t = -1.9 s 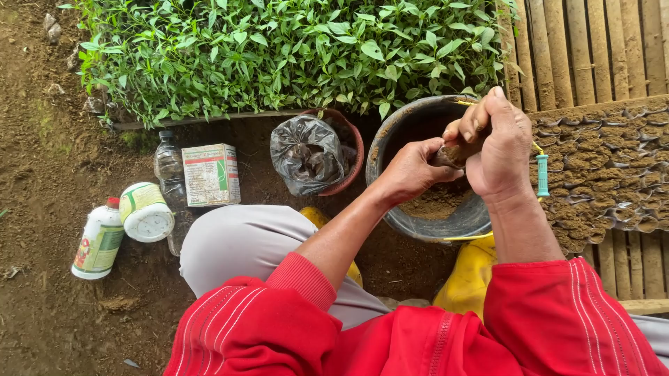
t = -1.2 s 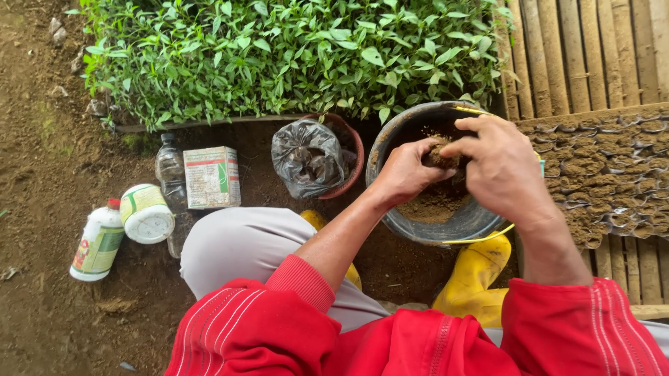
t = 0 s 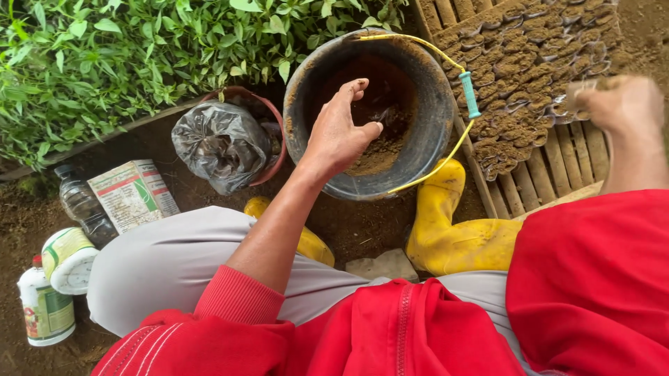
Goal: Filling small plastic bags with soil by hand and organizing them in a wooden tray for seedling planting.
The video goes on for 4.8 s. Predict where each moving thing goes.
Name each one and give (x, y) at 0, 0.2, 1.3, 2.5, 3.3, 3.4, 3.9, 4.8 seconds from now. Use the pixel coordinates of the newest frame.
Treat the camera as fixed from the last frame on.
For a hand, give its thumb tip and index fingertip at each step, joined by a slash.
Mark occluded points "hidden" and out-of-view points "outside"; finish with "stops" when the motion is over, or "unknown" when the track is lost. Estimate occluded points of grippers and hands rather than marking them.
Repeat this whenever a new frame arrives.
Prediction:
small clear plastic seedling bag: (578, 98) (556, 138) (540, 143) (539, 141) (541, 137) (541, 139) hidden hidden
left hand: (373, 130)/(363, 84) (379, 131)/(370, 89) (382, 132)/(374, 97) (371, 128)/(361, 97) (372, 130)/(362, 99) (372, 129)/(362, 98) (352, 111)/(340, 90) (349, 117)/(339, 97)
right hand: (582, 104)/(602, 89) (563, 135)/(577, 152) (560, 142)/(551, 141) (551, 139)/(555, 144) (564, 128)/(557, 131) (566, 131)/(556, 133) (560, 19)/(554, 15) (402, 110)/(401, 100)

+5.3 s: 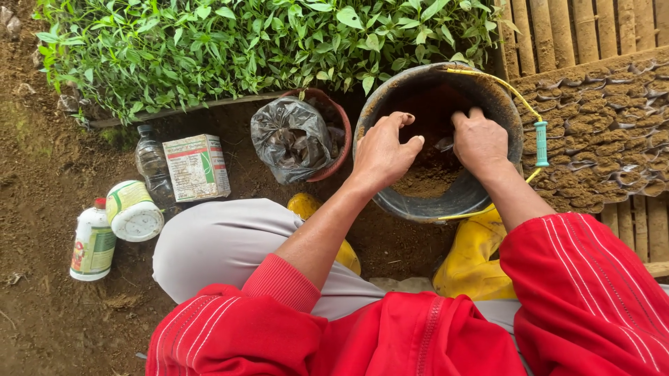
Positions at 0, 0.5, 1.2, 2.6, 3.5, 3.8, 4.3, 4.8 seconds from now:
small clear plastic seedling bag: (446, 143) (441, 118) (428, 119) (436, 112) (430, 112) (432, 112) (429, 115) (390, 107)
left hand: (417, 143)/(409, 122) (418, 140)/(413, 119) (422, 132)/(422, 133) (421, 129)/(434, 110) (419, 128)/(427, 114) (417, 135)/(430, 110) (417, 136)/(426, 110) (380, 130)/(389, 102)
right hand: (464, 132)/(461, 128) (455, 126)/(453, 123) (438, 118)/(430, 118) (440, 118)/(445, 117) (438, 125)/(437, 123) (442, 123)/(439, 121) (440, 117)/(436, 111) (423, 118)/(437, 112)

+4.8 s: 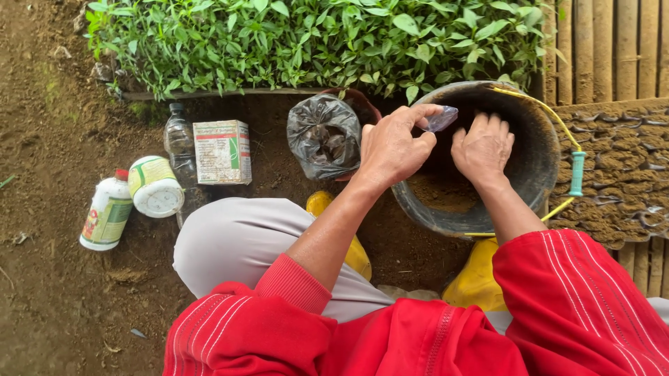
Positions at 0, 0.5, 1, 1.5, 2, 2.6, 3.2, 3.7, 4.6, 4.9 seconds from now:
small clear plastic seedling bag: (440, 118) (430, 118) (442, 131) (448, 149) (458, 149) (457, 146) (466, 154) (455, 145) (463, 143) (461, 142)
left hand: (427, 139)/(439, 112) (422, 138)/(433, 112) (428, 153)/(441, 128) (432, 161)/(447, 150) (439, 169)/(451, 163) (438, 168)/(450, 162) (446, 159)/(465, 141) (457, 169)/(454, 139) (474, 169)/(476, 142) (473, 168)/(476, 141)
right hand: (459, 132)/(473, 129) (418, 167)/(429, 163) (422, 181)/(425, 194) (521, 106)/(498, 119) (521, 97)/(503, 122) (503, 107)/(487, 128) (454, 163)/(448, 151) (447, 159)/(455, 142) (494, 161)/(474, 133) (517, 154)/(474, 139)

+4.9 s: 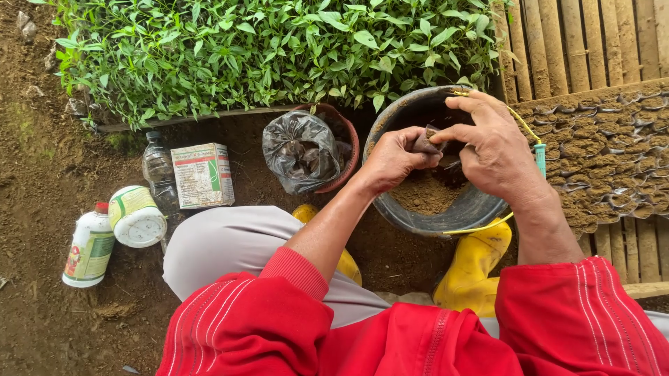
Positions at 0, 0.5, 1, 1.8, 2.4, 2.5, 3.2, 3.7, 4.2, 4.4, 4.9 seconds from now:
small clear plastic seedling bag: (428, 141) (425, 134) (428, 140) (441, 150) (439, 140) (436, 141) (436, 136) (434, 151) (668, 151) (650, 201) (587, 233)
left hand: (442, 164)/(441, 139) (440, 153)/(440, 130) (441, 158)/(442, 131) (450, 168)/(451, 145) (451, 160)/(451, 136) (451, 158)/(451, 133) (448, 153)/(448, 129) (430, 170)/(442, 123) (448, 161)/(450, 121) (455, 163)/(458, 125) (459, 167)/(462, 130)
right hand: (476, 147)/(436, 136) (426, 187)/(443, 184) (424, 168)/(420, 176) (500, 78)/(478, 116) (482, 115)/(450, 118) (474, 123)/(444, 117) (480, 120)/(452, 110) (436, 167)/(442, 143) (650, 151)/outside (641, 207)/(668, 202) (588, 234)/(596, 242)

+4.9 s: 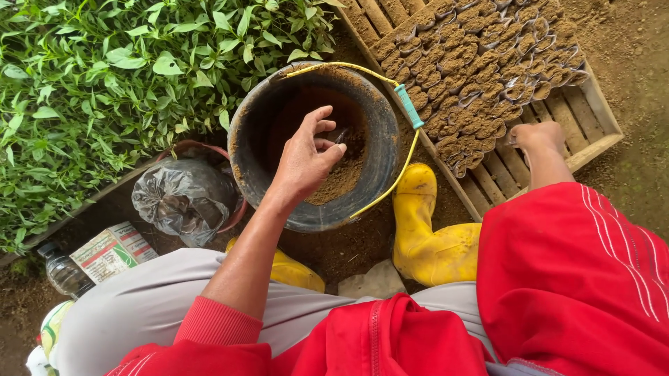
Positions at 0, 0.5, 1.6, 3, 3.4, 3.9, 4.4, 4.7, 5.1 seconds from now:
small clear plastic seedling bag: (340, 136) (340, 136) (340, 136) (311, 134) (314, 126) (315, 136) stops
left hand: (338, 151)/(327, 111) (338, 149)/(327, 110) (298, 137)/(281, 112) (312, 139)/(316, 139) (311, 140)/(316, 140) (314, 143)/(321, 145) (302, 147)/(298, 122) (305, 148)/(311, 128) (306, 150)/(312, 128)
right hand: (515, 138)/(525, 141) (521, 129)/(520, 134) (367, 118)/(351, 92) (325, 137)/(320, 127) (332, 124)/(329, 125) (324, 141)/(328, 138) (322, 145)/(331, 143) stops

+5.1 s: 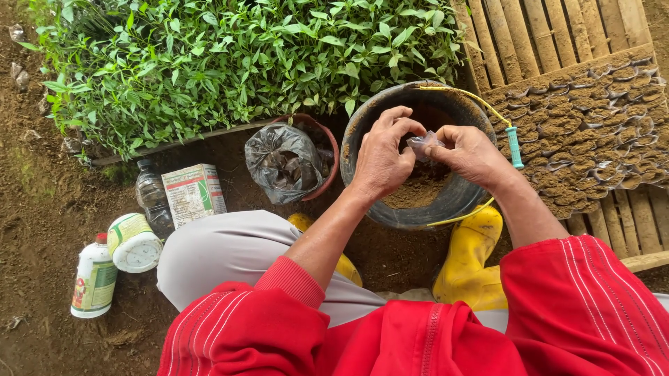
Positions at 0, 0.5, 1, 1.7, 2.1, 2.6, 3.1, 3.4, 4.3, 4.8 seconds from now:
small clear plastic seedling bag: (421, 145) (421, 147) (421, 146) (422, 149) (423, 149) (422, 138) (421, 137) (423, 137) (420, 133) (413, 132)
left hand: (406, 153)/(422, 135) (406, 157)/(420, 142) (407, 157)/(419, 139) (411, 156)/(420, 144) (411, 158)/(416, 149) (414, 146)/(414, 142) (401, 154)/(413, 137) (407, 155)/(418, 134) (410, 148)/(415, 125) (405, 150)/(406, 126)
right hand: (424, 154)/(432, 157) (429, 157)/(433, 158) (427, 157)/(432, 159) (426, 156)/(430, 158) (427, 157)/(432, 159) (429, 150)/(431, 152) (431, 149)/(432, 150) (431, 149)/(431, 151) (430, 125)/(429, 127) (432, 119)/(426, 120)

